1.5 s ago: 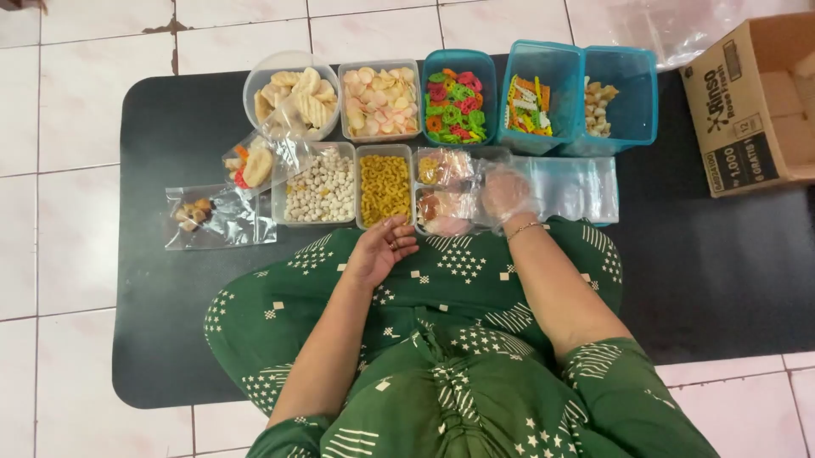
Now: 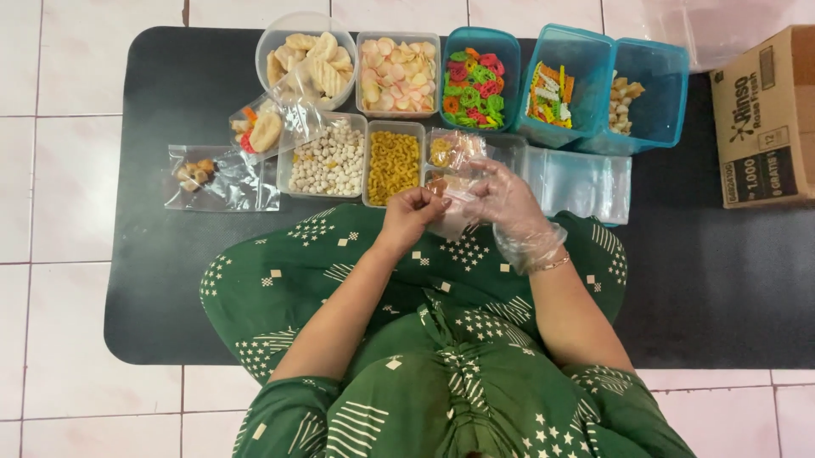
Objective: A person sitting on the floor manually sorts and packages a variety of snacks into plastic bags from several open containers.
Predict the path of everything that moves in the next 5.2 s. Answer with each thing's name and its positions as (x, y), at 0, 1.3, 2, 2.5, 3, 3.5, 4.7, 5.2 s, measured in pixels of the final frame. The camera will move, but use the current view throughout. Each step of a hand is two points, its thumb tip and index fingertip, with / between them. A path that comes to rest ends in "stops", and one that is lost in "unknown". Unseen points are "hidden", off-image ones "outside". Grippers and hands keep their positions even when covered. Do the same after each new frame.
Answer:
small clear plastic bag: (455, 207) (433, 204) (424, 197) (427, 198) (425, 205) (427, 207) stops
left hand: (445, 204)/(441, 205) (425, 205)/(424, 204) (419, 197)/(411, 199) (424, 201)/(425, 201) (427, 209)/(423, 212) (424, 213)/(423, 214) (425, 219)/(423, 223) (426, 219)/(426, 222)
right hand: (463, 214)/(474, 164) (498, 175)/(513, 161) (439, 195)/(448, 197) (421, 210)/(425, 195) (429, 216)/(433, 212) stops

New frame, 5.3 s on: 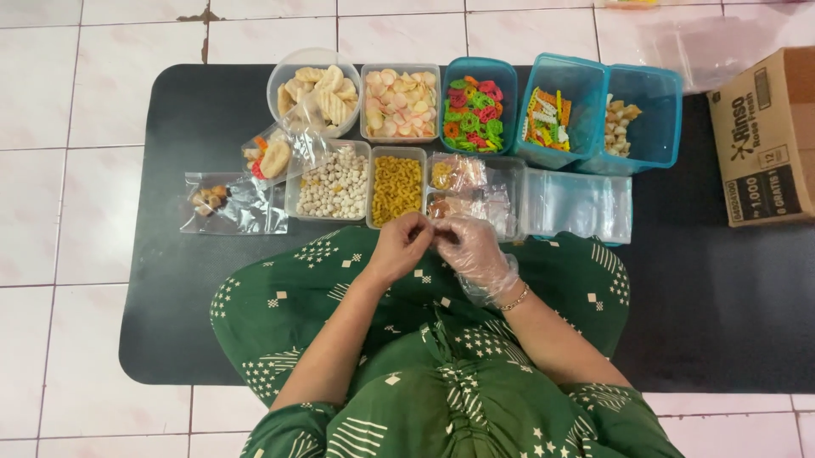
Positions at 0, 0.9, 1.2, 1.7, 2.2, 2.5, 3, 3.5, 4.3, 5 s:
right hand: (434, 241)/(433, 231) (439, 235)/(435, 227) (441, 234)/(436, 226) (440, 235)/(438, 229) (435, 232)/(432, 227) (446, 224)/(445, 222) (437, 241)/(434, 233) (441, 235)/(441, 231) (434, 233)/(446, 238) (428, 229)/(435, 232)

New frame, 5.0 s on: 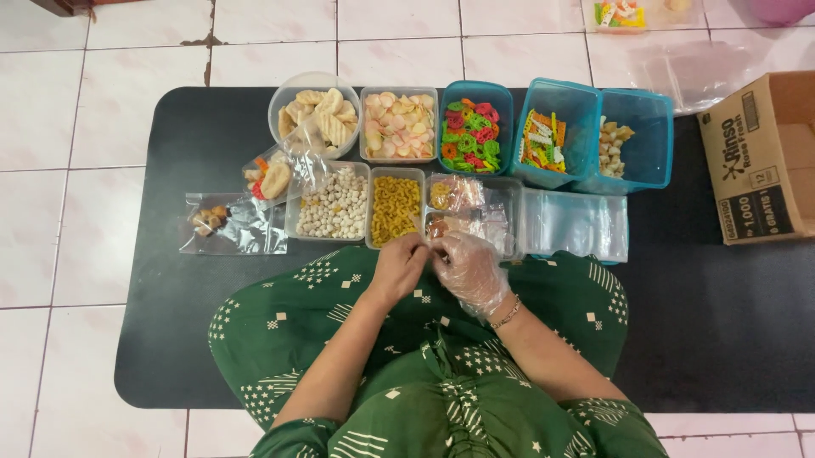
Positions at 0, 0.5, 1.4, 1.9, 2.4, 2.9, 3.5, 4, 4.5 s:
small clear plastic bag: (429, 244) (433, 240) (429, 237) (425, 238) (424, 235) (397, 230) (356, 217) (374, 215) (383, 213)
left hand: (423, 249)/(426, 254) (432, 246)/(426, 258) (437, 261)/(425, 244) (425, 246)/(419, 242) (425, 254)/(428, 239) (400, 246)/(396, 237) (360, 211)/(355, 212) (376, 214)/(370, 214) (387, 217)/(381, 216)
right hand: (425, 247)/(432, 250) (435, 240)/(440, 244) (443, 251)/(436, 245) (427, 258)/(425, 251) (415, 259)/(430, 251) (391, 250)/(400, 245) (386, 225)/(382, 215) (394, 207)/(391, 203) (385, 212)/(380, 203)

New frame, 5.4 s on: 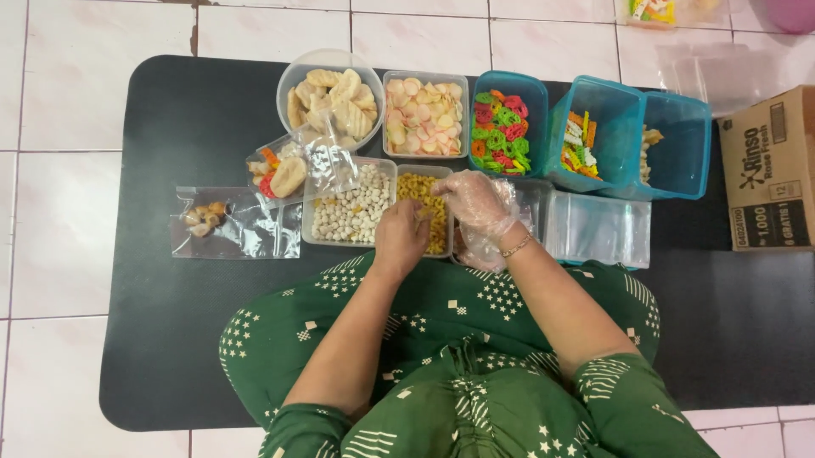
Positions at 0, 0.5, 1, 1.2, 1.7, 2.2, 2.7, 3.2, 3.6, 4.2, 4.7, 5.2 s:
small clear plastic bag: (424, 216) (413, 216) (411, 216) (409, 214) (419, 212) (428, 211) (427, 212) (426, 211) (424, 210) (409, 208) (425, 211) (429, 219)
left hand: (425, 219)/(418, 209) (425, 203)/(419, 202) (420, 204)/(411, 199) (420, 202)/(411, 195) (428, 209)/(421, 206) (434, 212)/(426, 213) (430, 215)/(424, 212) (432, 215)/(425, 209) (428, 208)/(423, 205) (416, 201)/(414, 195) (424, 209)/(419, 200) (436, 218)/(426, 207)
right hand: (446, 197)/(434, 193) (482, 209)/(475, 201) (424, 241)/(423, 230) (415, 224)/(419, 218) (421, 203)/(426, 190) (429, 208)/(422, 195) (427, 214)/(427, 207) (430, 212)/(428, 202) (424, 205)/(423, 197) (416, 208)/(428, 212) (440, 201)/(441, 188) (427, 218)/(432, 210)

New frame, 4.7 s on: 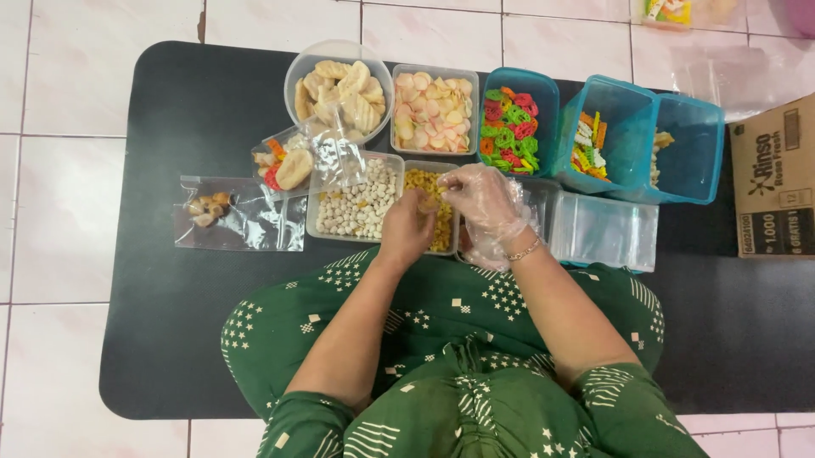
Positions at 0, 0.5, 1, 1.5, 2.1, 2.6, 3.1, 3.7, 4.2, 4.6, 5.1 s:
small clear plastic bag: (429, 210) (434, 218) (469, 231) (495, 252) (509, 264) (510, 270) (521, 273) stops
left hand: (428, 208)/(423, 198) (440, 217)/(430, 206) (472, 257)/(468, 209) (499, 263)/(495, 241) (512, 271)/(510, 260) (515, 271)/(509, 268) (525, 270)/(524, 258) (526, 277)/(522, 276) (524, 278)/(518, 277) (528, 285)/(521, 280) (527, 288)/(521, 293)
right hand: (445, 200)/(446, 187) (432, 217)/(437, 209) (475, 233)/(479, 224) (504, 253)/(504, 237) (525, 273)/(521, 256) (525, 271)/(527, 263) (532, 274)/(538, 270) (537, 281)/(537, 257) (541, 277)/(548, 278) (542, 282)/(554, 286) (534, 289)/(544, 289)

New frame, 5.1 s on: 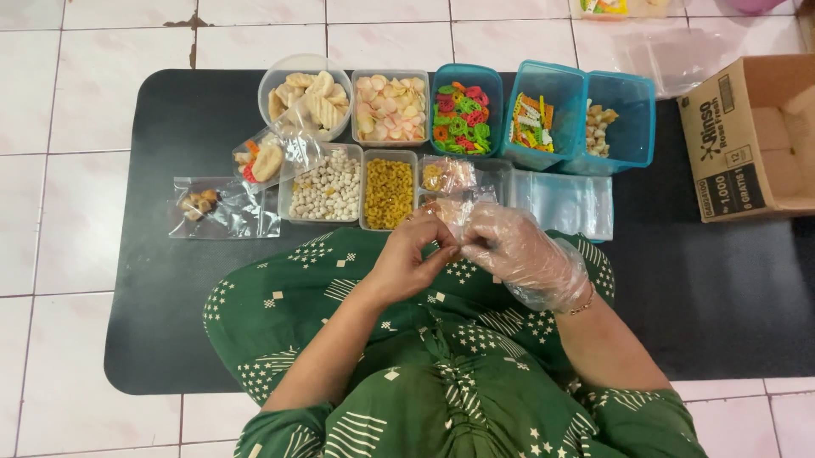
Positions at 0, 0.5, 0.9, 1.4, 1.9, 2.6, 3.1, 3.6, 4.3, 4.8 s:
small clear plastic bag: (455, 235) (448, 238) (435, 230) (438, 233) (424, 233) (396, 216) (415, 208) (411, 209) (422, 205) (459, 181)
clear bag of mixed crackers: (276, 155) (276, 155) (276, 155) (276, 155) (276, 155) (276, 155) (276, 152) (282, 154) (272, 130) (360, 180)
left hand: (456, 249)/(451, 253) (446, 248)/(442, 250) (435, 236)/(431, 242) (438, 242)/(431, 246) (426, 238)/(419, 238) (380, 214)/(374, 213) (267, 198)/(246, 126) (280, 192)/(264, 119) (278, 159)/(240, 112) (350, 215)/(325, 148)
right hand: (460, 248)/(472, 248) (452, 249)/(464, 246) (442, 243)/(453, 238) (447, 245)/(461, 248) (426, 249)/(435, 232) (408, 219)/(412, 218) (423, 200)/(429, 203) (414, 203)/(421, 206) (430, 199)/(435, 200) (481, 175)/(486, 174)

